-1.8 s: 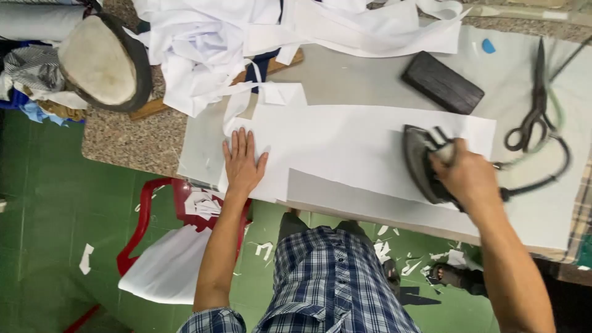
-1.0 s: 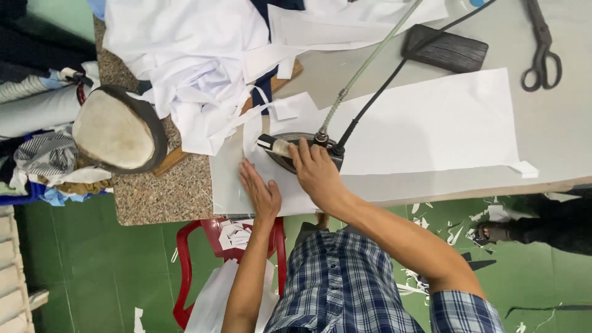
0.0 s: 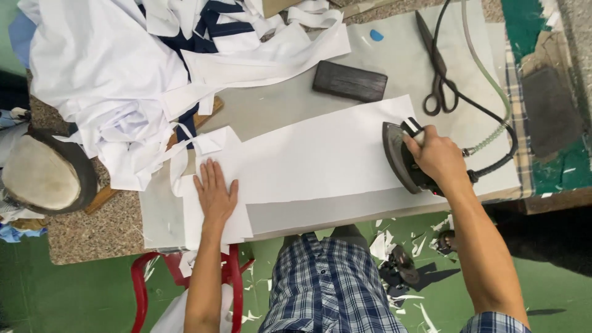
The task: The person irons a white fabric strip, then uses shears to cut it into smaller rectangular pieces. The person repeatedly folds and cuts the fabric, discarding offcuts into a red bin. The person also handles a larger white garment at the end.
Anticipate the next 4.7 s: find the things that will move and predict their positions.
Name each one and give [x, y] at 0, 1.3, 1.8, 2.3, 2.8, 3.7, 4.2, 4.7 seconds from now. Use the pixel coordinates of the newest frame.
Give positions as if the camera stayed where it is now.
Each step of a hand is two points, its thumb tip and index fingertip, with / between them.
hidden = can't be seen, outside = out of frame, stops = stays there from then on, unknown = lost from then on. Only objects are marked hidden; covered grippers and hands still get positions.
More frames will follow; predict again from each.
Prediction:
steam iron: [413, 157] [469, 140] stops
large tailor's shears: [437, 67] [437, 67] [437, 67] [437, 67] [442, 53] [404, 146] [352, 161] [456, 98]
large white fabric sheet: [310, 162] [310, 162] [310, 162] [310, 162] [310, 162] [310, 162] [272, 166] [272, 165]
white collar strip with marked outline: [268, 60] [270, 60] [258, 116] [316, 176] [323, 178] stops
left hand: [235, 180]/[216, 163] [244, 186]/[219, 180] [261, 171]/[292, 153] [255, 181]/[254, 176] [267, 222]/[251, 217] [287, 203]/[266, 184] [212, 201]/[195, 186] [201, 210]/[181, 197]
right hand: [405, 139]/[425, 138] [329, 68]/[318, 51] [297, 142]/[297, 140] [372, 157]/[368, 148] [457, 81]/[458, 63] [395, 183]/[402, 167] [342, 186]/[359, 163] [455, 140]/[471, 130]

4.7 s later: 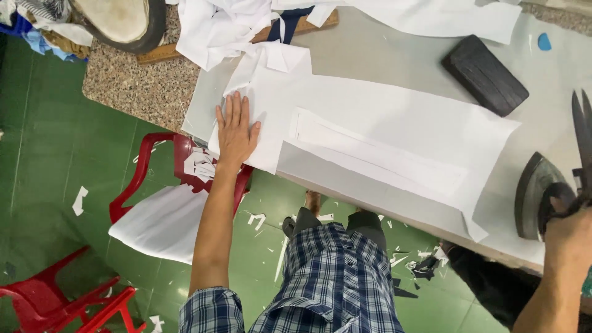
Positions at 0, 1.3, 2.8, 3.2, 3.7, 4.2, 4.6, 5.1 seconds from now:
large tailor's shears: [585, 157] [556, 213] [500, 222] [491, 221] [466, 212] [438, 199] [435, 195] [414, 187]
large white fabric sheet: [365, 118] [424, 130] stops
thin white fabric offcut: hidden hidden hidden hidden [455, 217] [442, 212] [454, 232] [444, 224]
left hand: [260, 123]/[246, 98] [430, 180]/[402, 168] [468, 220]/[468, 218] [467, 221]/[466, 221] [466, 227]/[467, 223] [463, 227]/[465, 225] [438, 214]/[422, 204] [424, 209]/[411, 194]
right hand: [554, 198]/[581, 197] outside/[576, 224] [541, 244]/[519, 240] [529, 241]/[513, 240] [493, 227]/[503, 234] [464, 213]/[472, 221] [462, 204]/[470, 214] [438, 198]/[449, 207]

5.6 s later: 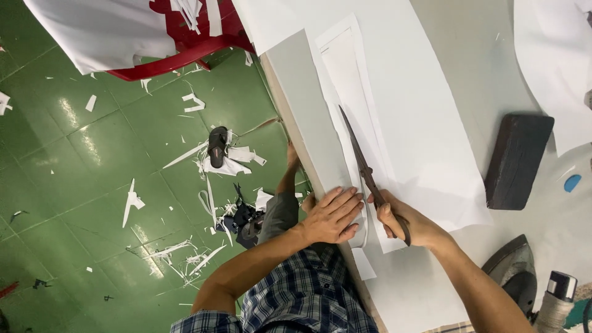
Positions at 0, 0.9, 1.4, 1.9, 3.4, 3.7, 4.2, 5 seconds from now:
large tailor's shears: [366, 174] [356, 143] [348, 111] [412, 196] [429, 261] [425, 252] [418, 231] [410, 208]
thin white fabric offcut: [361, 248] [358, 246] [358, 248] [330, 208] hidden hidden hidden hidden
left hand: [359, 226]/[364, 205] [358, 223]/[363, 202] [359, 223]/[364, 204] [289, 202]/[287, 185] [402, 268]/[389, 234] [402, 268]/[389, 234] [403, 269]/[390, 234] [374, 177]/[357, 137]
right hand: [379, 198]/[375, 217] [372, 160]/[373, 188] [362, 128]/[367, 158] [418, 240]/[408, 228] [438, 298]/[430, 279] [433, 290]/[426, 277] [423, 264]/[418, 257] [416, 241]/[410, 239]

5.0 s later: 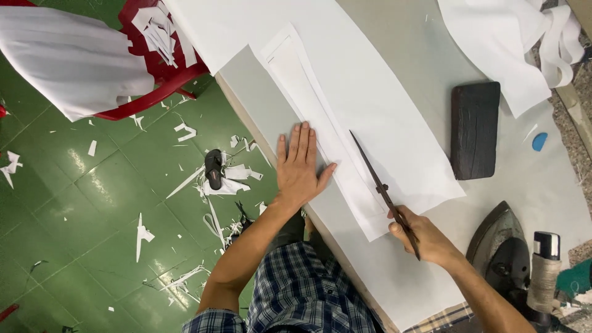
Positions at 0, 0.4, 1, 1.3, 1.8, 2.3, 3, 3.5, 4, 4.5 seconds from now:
large tailor's shears: [382, 190] [371, 171] [361, 148] [353, 137] [338, 115] [328, 98] [316, 76] [327, 120] [215, 131] [214, 75]
left hand: [337, 164]/[314, 130] [335, 161]/[313, 127] [334, 157]/[313, 124] [333, 156]/[312, 123] [332, 154]/[311, 123] [331, 153]/[309, 121] [309, 149]/[294, 105] [261, 14]/outside outside outside
right hand: [389, 220]/[390, 221] [380, 198]/[377, 202] [367, 172]/[366, 184] [358, 164]/[361, 176] [342, 140]/[345, 157] [334, 115]/[336, 139] [318, 88]/[325, 122] [319, 143]/[322, 162] [184, 151]/[192, 150] [187, 90]/[176, 94]

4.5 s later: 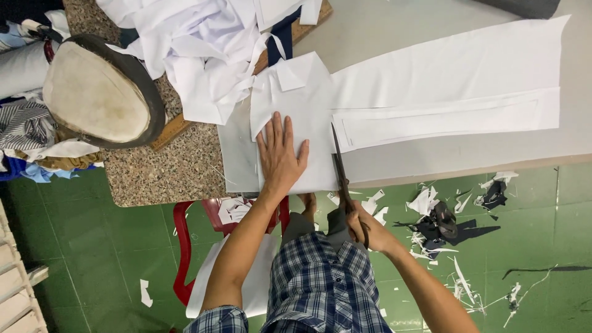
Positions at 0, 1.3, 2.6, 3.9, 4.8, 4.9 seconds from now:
large tailor's shears: [344, 185] [497, 232] [535, 170] [546, 155] outside outside
left hand: [306, 140]/[288, 117] [321, 142]/[300, 117] [545, 61]/[557, 32] [529, 135]/[534, 105] [538, 167]/[528, 145] [536, 166]/[524, 144]
right hand: [352, 210]/[342, 219] [501, 268]/[471, 258] [547, 195]/[518, 199] [555, 175]/[529, 184] outside outside

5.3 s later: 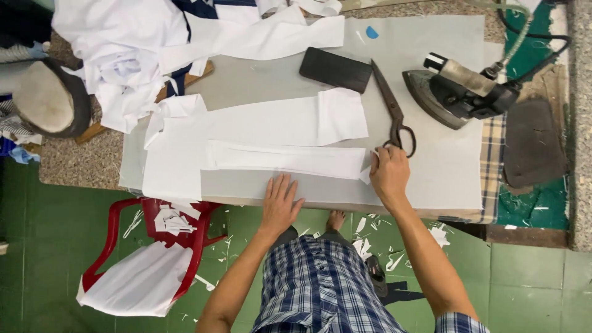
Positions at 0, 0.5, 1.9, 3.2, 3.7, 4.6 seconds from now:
white collar strip with marked outline: [287, 159] [274, 153] [292, 126] hidden hidden hidden
plain white rectangular fabric strip: hidden hidden [293, 128] [269, 156] [220, 139] [283, 172]
long curved white fabric strip: [254, 42] [254, 42] [254, 42] [237, 43] [273, 118] [294, 159]
left hand: [304, 198]/[298, 181] [231, 120]/[228, 109] [211, 71]/[208, 75] [170, 65]/[166, 68] [248, 121]/[250, 77] [244, 157]/[244, 140]
right hand: [375, 152]/[379, 149] [334, 155]/[353, 152] [384, 186]/[386, 168] [340, 161]/[336, 150] [266, 120]/[261, 101] [333, 160]/[363, 154]

